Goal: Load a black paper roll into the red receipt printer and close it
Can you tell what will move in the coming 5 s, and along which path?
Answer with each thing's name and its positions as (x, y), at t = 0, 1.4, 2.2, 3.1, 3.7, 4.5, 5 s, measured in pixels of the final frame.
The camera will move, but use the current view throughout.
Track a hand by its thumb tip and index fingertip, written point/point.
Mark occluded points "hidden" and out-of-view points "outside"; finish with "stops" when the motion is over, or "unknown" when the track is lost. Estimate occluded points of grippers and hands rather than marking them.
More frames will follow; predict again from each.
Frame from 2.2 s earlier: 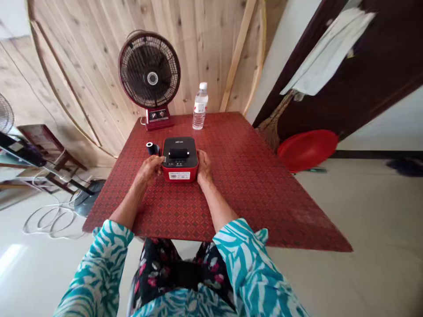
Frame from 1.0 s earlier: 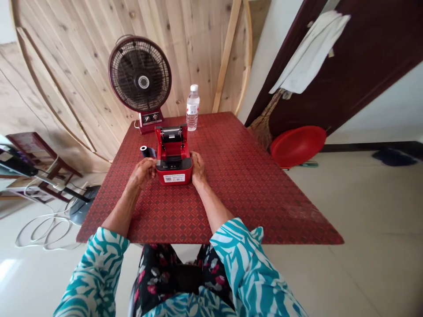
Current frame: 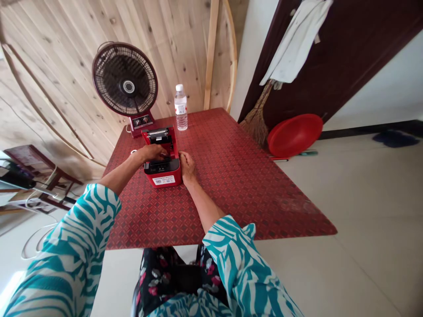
black paper roll with white core: (161, 158) (129, 167) stops
black paper roll with white core: (133, 153) (133, 153) (133, 149) (161, 157) stops
left hand: (162, 156)/(166, 151) (130, 168)/(127, 163) (136, 152)/(135, 149) (160, 157)/(168, 158) (150, 139)/(142, 126) (149, 164)/(156, 164) (140, 164)/(140, 158)

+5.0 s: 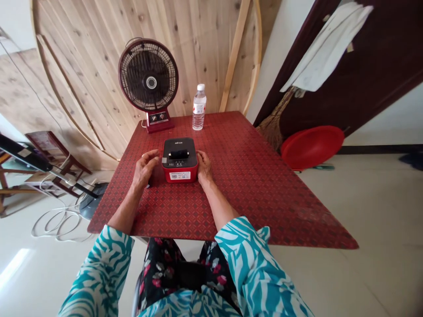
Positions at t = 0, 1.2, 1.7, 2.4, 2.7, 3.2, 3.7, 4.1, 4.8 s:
black paper roll with white core: (179, 155) (179, 155) (179, 155) (178, 152) (178, 151) (182, 147) (149, 142) (154, 150) (153, 149)
left hand: (158, 157)/(157, 151) (164, 162)/(163, 150) (164, 151)/(163, 146) (175, 154)/(182, 153) (176, 154)/(181, 150) (180, 155)/(185, 148) (153, 144)/(150, 140) (156, 156)/(153, 149) (150, 165)/(148, 157)

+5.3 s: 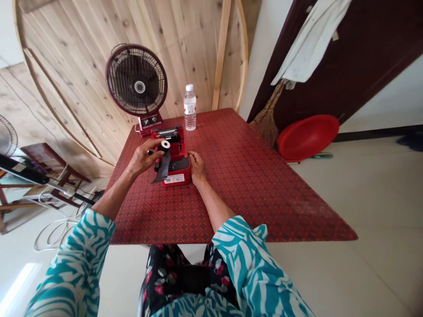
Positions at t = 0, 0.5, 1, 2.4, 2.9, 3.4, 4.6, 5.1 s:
black paper roll with white core: (163, 147) (169, 156) stops
left hand: (163, 154)/(164, 143) (169, 158)/(175, 159) (158, 146)/(157, 141) (153, 164)/(160, 161) (153, 164)/(162, 160) (142, 166)/(146, 156) (156, 164)/(154, 166) (155, 162)/(154, 166)
right hand: (190, 155)/(185, 153) (189, 154)/(183, 152) (190, 154)/(184, 152) (191, 154)/(186, 154) (185, 147)/(183, 149) unknown

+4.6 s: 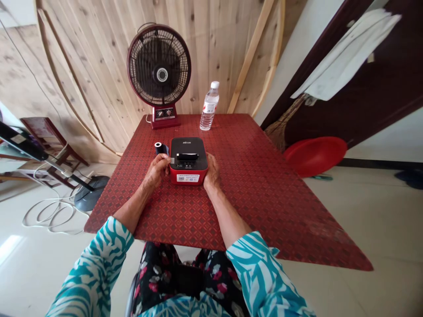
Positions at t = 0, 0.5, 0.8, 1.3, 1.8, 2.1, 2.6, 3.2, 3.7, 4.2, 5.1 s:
black paper roll with white core: (187, 154) (187, 154) (187, 154) (187, 154) (187, 154) (187, 154) (187, 154) (187, 154) (186, 151) (174, 153) (153, 157)
left hand: (171, 159)/(167, 160) (170, 157)/(167, 160) (172, 158)/(167, 160) (172, 159)/(166, 161) (173, 160)/(167, 161) (172, 160)/(166, 161) (162, 151)/(157, 159) (170, 145)/(178, 150) (189, 152)/(192, 154) unknown

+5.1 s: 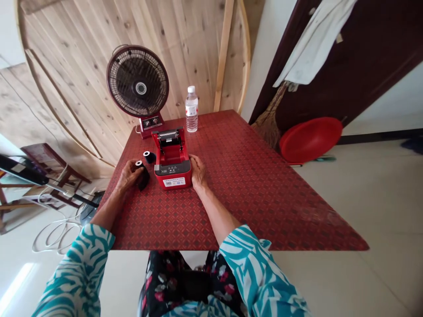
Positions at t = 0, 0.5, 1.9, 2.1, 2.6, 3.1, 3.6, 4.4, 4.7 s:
black paper roll with white core: (148, 156) (148, 156) (169, 162) (173, 160) stops
left hand: (144, 167)/(139, 162) (151, 159)/(148, 157) (175, 156)/(178, 156) (166, 160)/(170, 161) (171, 177)/(172, 167) (168, 176)/(166, 170) (166, 171)/(164, 165) (161, 179)/(159, 160) (157, 163)/(157, 161)
right hand: (192, 159)/(187, 156) (192, 159)/(187, 156) (191, 158)/(185, 155) (192, 158)/(186, 155) (191, 135)/(189, 133) (192, 147)/(185, 152) (193, 154)/(186, 158) (194, 154)/(188, 153) (194, 154)/(187, 153)

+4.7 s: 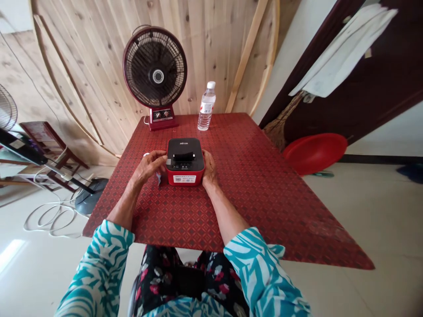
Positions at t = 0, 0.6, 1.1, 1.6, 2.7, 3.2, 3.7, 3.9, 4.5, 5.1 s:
black paper roll with white core: (146, 156) (146, 156) (146, 156) (146, 156) (146, 156) (146, 156) (146, 156) (146, 156) (146, 156) (180, 145)
black paper roll with white core: (183, 156) (183, 156) (183, 156) (183, 156) (181, 155) (187, 150) (154, 136) (154, 139) (157, 147) hidden
left hand: (168, 158)/(167, 155) (169, 163)/(167, 153) (168, 163)/(167, 156) (170, 165)/(167, 158) (181, 157)/(187, 157) (181, 156)/(186, 150) (156, 141)/(151, 135) unknown

